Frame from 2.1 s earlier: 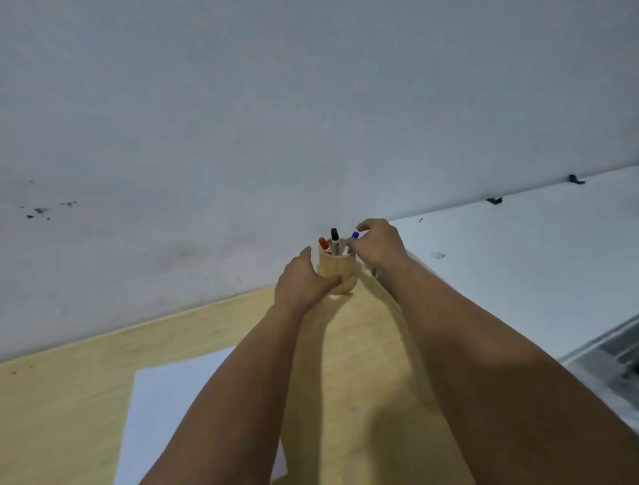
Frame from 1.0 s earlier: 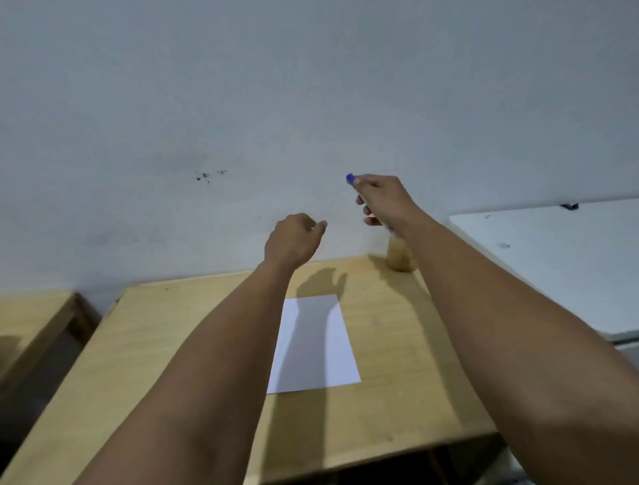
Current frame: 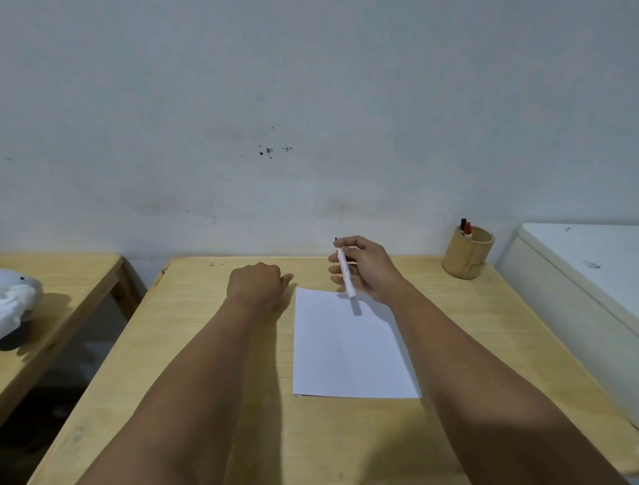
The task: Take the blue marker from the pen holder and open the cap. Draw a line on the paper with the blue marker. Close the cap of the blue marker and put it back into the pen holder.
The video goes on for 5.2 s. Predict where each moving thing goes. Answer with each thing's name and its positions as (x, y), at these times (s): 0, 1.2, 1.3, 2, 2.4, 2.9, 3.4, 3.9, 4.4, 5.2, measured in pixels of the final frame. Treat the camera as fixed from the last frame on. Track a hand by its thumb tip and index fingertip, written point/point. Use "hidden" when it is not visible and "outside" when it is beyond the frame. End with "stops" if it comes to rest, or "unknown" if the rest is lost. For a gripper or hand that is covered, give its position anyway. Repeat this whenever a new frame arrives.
blue marker: (345, 271) (350, 283) (347, 275) (334, 285) (330, 285) (335, 278) (343, 261) (316, 267) (353, 261) (470, 227)
blue marker cap: hidden (282, 290) (282, 290) (282, 290) (282, 290) (282, 290) (291, 269) (301, 247) (348, 252) (469, 216)
left hand: (287, 272)/(270, 285) (319, 365)/(303, 310) (319, 365)/(304, 310) (318, 366)/(292, 306) (319, 365)/(292, 306) (307, 323)/(289, 302) (277, 282)/(280, 277) (295, 242)/(301, 240) (347, 242)/(350, 246) (483, 261)/(457, 236)
right hand: (346, 257)/(336, 250) (333, 275)/(325, 276) (326, 267)/(319, 282) (311, 287)/(316, 300) (305, 289)/(310, 302) (304, 273)/(316, 288) (337, 267)/(327, 250) (318, 269)/(321, 262) (356, 262)/(357, 254) (485, 217)/(494, 209)

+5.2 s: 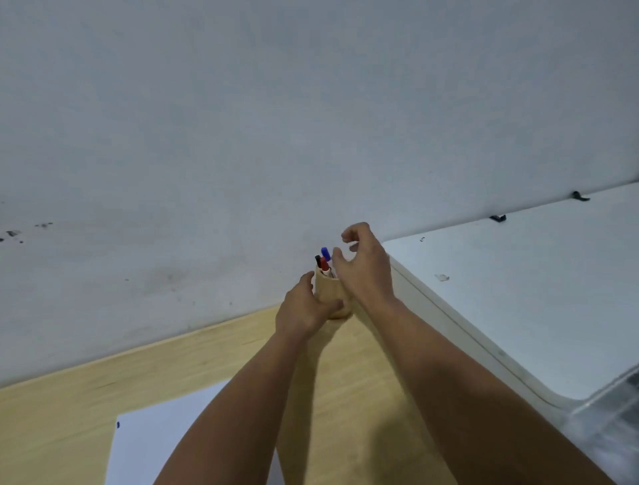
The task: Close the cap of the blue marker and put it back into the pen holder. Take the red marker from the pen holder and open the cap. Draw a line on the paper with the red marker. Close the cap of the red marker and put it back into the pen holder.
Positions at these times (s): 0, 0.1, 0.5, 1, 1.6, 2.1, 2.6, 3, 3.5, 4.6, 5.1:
red marker: (326, 271) (328, 268) (333, 255) (232, 326) (145, 369) (189, 352) (162, 387) (158, 390) (154, 393) (167, 358) (148, 366)
red marker cap: (324, 264) (327, 258) (337, 233) hidden hidden hidden (50, 442) (50, 442) (50, 442) hidden (115, 349)
left hand: (344, 299)/(318, 274) (342, 296)/(323, 278) (334, 297)/(315, 273) (181, 266)/(197, 314) (51, 390)/(28, 424) (95, 405)/(65, 409) outside/(82, 450) outside/(77, 452) outside/(87, 452) (65, 418)/(77, 408) (91, 350)/(107, 342)
right hand: (333, 252)/(339, 242) (322, 263)/(332, 264) (331, 239)/(337, 246) (198, 303)/(198, 314) (143, 362)/(120, 352) (158, 349)/(149, 355) (110, 391)/(132, 419) (121, 408)/(127, 423) (111, 415)/(115, 430) (146, 374)/(134, 360) (145, 386)/(141, 370)

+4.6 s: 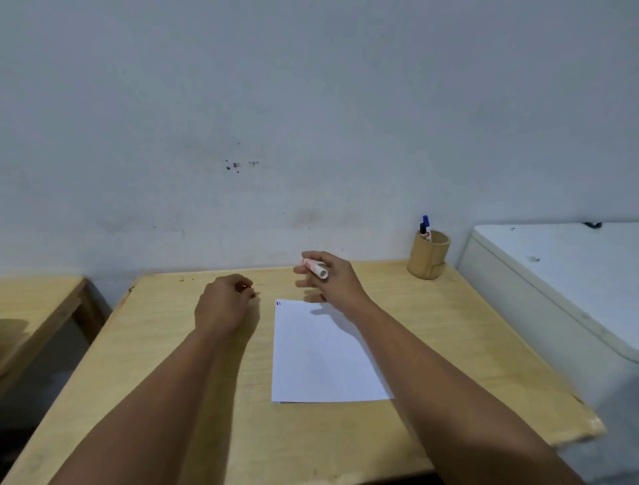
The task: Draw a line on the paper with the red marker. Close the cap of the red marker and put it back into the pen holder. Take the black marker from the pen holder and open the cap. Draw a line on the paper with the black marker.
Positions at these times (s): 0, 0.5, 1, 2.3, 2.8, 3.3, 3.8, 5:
red marker: (316, 268) (309, 268) (353, 254) (436, 231) stops
red marker cap: hidden (295, 250) (347, 244) (437, 221) stops
black marker: (423, 235) (423, 235) (423, 235) (424, 233) (424, 194) (316, 278) (295, 275) (322, 302)
black marker cap: (422, 228) (422, 228) (422, 228) (423, 226) (421, 176) (292, 253) hidden (255, 295)
left hand: (248, 292)/(253, 289) (289, 244)/(294, 242) (344, 238)/(352, 243) (440, 260)/(423, 246) (401, 208)/(391, 221) (289, 231)/(289, 261) (242, 261)/(235, 285) (291, 370)/(267, 318)
right hand: (306, 273)/(301, 261) (312, 277)/(311, 266) (355, 262)/(355, 253) (423, 227)/(426, 229) (427, 184)/(419, 189) (297, 257)/(288, 262) (300, 282)/(293, 287) (304, 293)/(298, 286)

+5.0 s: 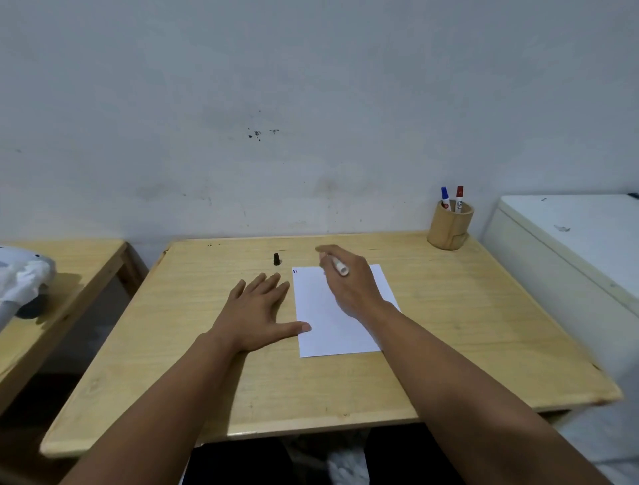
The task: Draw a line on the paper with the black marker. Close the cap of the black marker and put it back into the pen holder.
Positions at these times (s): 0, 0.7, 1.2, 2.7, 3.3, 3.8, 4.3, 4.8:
black marker: (338, 265) (328, 251) (322, 252) (323, 228) (326, 217) (345, 215) (421, 199) (476, 181)
black marker cap: (277, 259) (277, 259) (277, 259) (276, 247) (300, 198) (333, 203) (407, 186) (478, 162)
left hand: (307, 324)/(286, 280) (306, 323)/(286, 278) (306, 324)/(286, 280) (276, 247)/(280, 241) (296, 190)/(300, 191) (330, 196)/(334, 198) (401, 192)/(403, 176) (467, 227)/(435, 198)
right hand: (321, 255)/(315, 250) (306, 253)/(310, 263) (303, 260)/(306, 271) (330, 235)/(320, 218) (323, 226)/(323, 216) (343, 223)/(341, 214) (413, 207)/(414, 193) (472, 179)/(475, 173)

